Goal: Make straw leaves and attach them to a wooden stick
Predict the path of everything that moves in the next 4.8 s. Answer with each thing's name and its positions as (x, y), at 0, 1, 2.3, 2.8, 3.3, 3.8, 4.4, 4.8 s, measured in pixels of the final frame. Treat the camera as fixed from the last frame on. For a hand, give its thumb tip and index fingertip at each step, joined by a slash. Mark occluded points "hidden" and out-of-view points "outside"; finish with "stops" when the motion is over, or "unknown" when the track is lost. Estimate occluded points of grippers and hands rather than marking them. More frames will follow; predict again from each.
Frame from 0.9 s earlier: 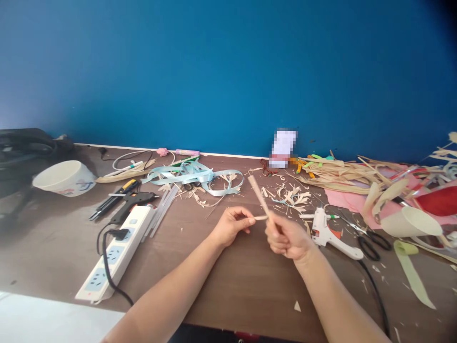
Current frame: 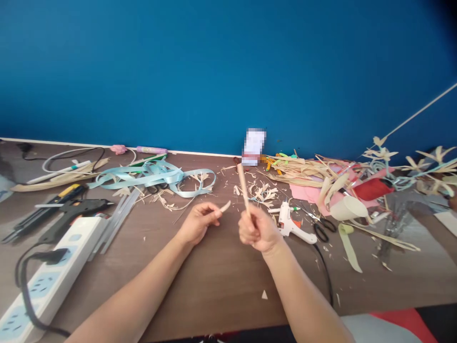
thin wooden stick: (244, 190) (240, 180) (313, 227) stops
curled pale green straw ribbon: (348, 244) (348, 244) (352, 244) (336, 240) (229, 232) (228, 236) (228, 239) (229, 240)
left hand: (222, 213)/(220, 215) (227, 211)/(226, 207) (230, 213)/(228, 211) (236, 226)/(236, 219) (236, 227)/(234, 228) (236, 233)/(231, 234) (233, 236)/(231, 238) (232, 236)/(230, 236)
right hand: (244, 204)/(248, 227) (250, 191)/(251, 195) (355, 250)/(353, 246) (333, 242)/(334, 241) (235, 228)/(237, 232) (233, 232)/(236, 237) (234, 234)/(237, 240) (233, 238)/(236, 242)

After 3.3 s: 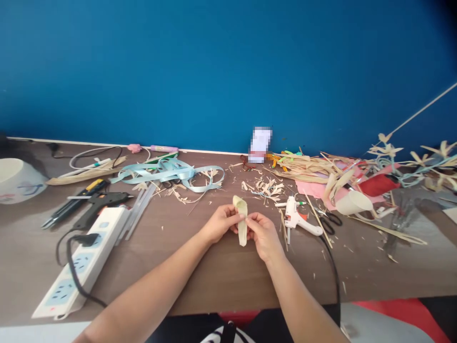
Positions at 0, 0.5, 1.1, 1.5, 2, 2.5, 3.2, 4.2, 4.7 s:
curled pale green straw ribbon: (241, 219) (240, 223) (240, 226) (241, 227) (243, 221) (238, 214) (367, 224) (400, 233) (400, 233)
narrow straw strip: hidden hidden hidden hidden (350, 247) (315, 250) hidden (245, 201) (236, 199)
left hand: (247, 216)/(244, 218) (247, 222)/(242, 223) (244, 225)/(242, 227) (243, 225)/(241, 225) (243, 216)/(240, 215) (244, 214)/(242, 214) (252, 226)/(252, 217) (237, 202)/(237, 205) (233, 197)/(235, 203)
right hand: (246, 217)/(248, 221) (244, 221)/(246, 226) (244, 224)/(247, 229) (244, 227)/(247, 230) (400, 257)/(387, 257) (289, 230)/(288, 225) (356, 228)/(364, 229) unknown

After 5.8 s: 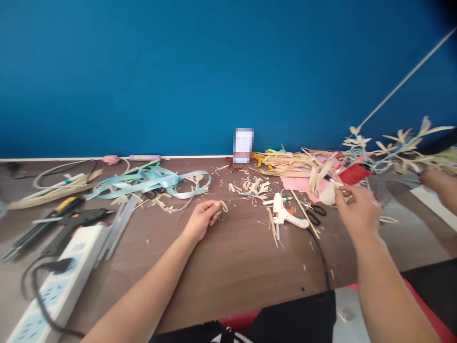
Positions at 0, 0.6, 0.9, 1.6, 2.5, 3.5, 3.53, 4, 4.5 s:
curled pale green straw ribbon: (337, 191) (318, 180) stops
left hand: (222, 204)/(224, 208) (219, 201)/(224, 204) (220, 202)/(225, 201) (207, 195)/(210, 199) (229, 211)/(231, 213) (222, 207)/(226, 210) (222, 207)/(226, 210) (226, 210)/(229, 212) (226, 209)/(227, 212)
right hand: (340, 194)/(343, 189) (222, 208)/(221, 215) (221, 209)/(223, 214) (226, 213)/(227, 215) (240, 197)/(238, 198) (240, 201)/(236, 203) (240, 201)/(235, 203) (246, 204)/(236, 191) (230, 211)/(225, 207)

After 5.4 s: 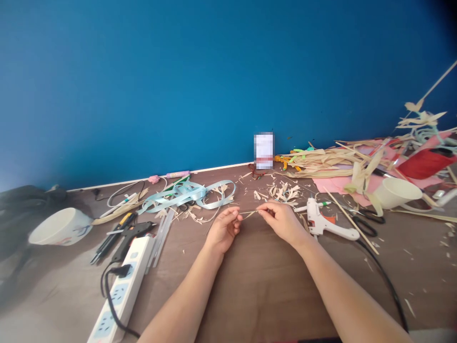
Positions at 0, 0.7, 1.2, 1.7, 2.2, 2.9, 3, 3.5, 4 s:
narrow straw strip: (248, 213) (242, 214) (241, 215) (242, 215) (242, 215) (241, 217) (241, 216) (256, 219) (250, 221)
left hand: (238, 211)/(238, 209) (234, 209)/(229, 201) (231, 207)/(224, 202) (230, 208)/(223, 203) (230, 207)/(223, 203) (228, 206)/(222, 203) (227, 206)/(222, 203) (251, 228)/(259, 214) (247, 225)/(253, 223)
right hand: (262, 210)/(257, 212) (256, 222)/(252, 225) stops

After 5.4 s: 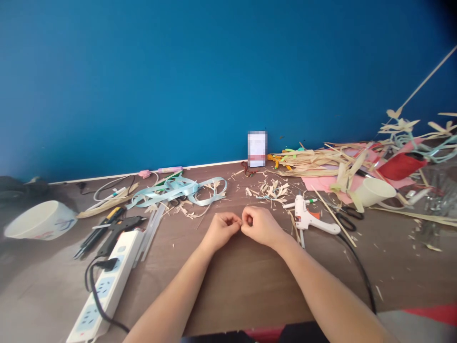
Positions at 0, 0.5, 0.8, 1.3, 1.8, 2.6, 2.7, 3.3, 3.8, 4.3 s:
narrow straw strip: (241, 224) (231, 216) (230, 215) (223, 214) (218, 215) (211, 194) stops
black-handled scissors: (343, 212) (343, 212) (345, 213) (358, 223) (360, 197) (352, 183) (353, 182) (348, 159) (230, 212) (230, 213)
left hand: (239, 225)/(242, 227) (227, 207)/(225, 209) (224, 206)/(222, 207) (223, 203)/(224, 205) (212, 200)/(212, 202) (219, 202)/(218, 204) (219, 202)/(218, 204) (220, 202)/(219, 203) (211, 200)/(211, 203) (215, 201)/(214, 204)
right hand: (247, 224)/(245, 225) (261, 228)/(274, 239) (352, 216)/(349, 209) (361, 225)/(365, 227) (360, 211)/(356, 210) (356, 184)/(353, 192) (350, 184)/(348, 190) (336, 165)/(342, 169) (224, 222)/(234, 217) (227, 224)/(234, 218)

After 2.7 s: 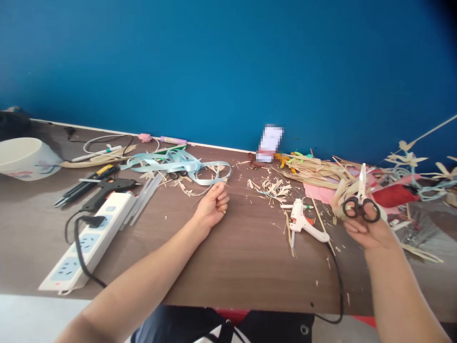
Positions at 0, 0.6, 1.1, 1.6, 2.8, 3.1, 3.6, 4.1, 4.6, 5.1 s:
narrow straw strip: (218, 175) (217, 176) (217, 174) (218, 175) (243, 205) (237, 196) (222, 176) (225, 178) (227, 181) (232, 190)
black-handled scissors: (361, 199) (365, 177) (234, 198) (234, 199) (249, 198) (257, 192) (244, 201) (244, 200) (246, 198) (301, 205)
left hand: (226, 185)/(223, 187) (227, 185)/(224, 187) (218, 181)/(216, 184) (222, 184)/(220, 186) (240, 208)/(241, 208) (237, 198)/(236, 200) (223, 182)/(223, 183) (226, 184)/(226, 186) (228, 187)/(228, 190) (233, 191)/(232, 192)
right hand: (360, 200)/(353, 206) (352, 179)/(356, 184) (226, 206)/(235, 204) (228, 209)/(236, 205) (243, 205)/(250, 201) (248, 197)/(253, 197) (250, 202)/(244, 214) (249, 201)/(245, 215) (252, 199)/(249, 211) (295, 206)/(297, 199)

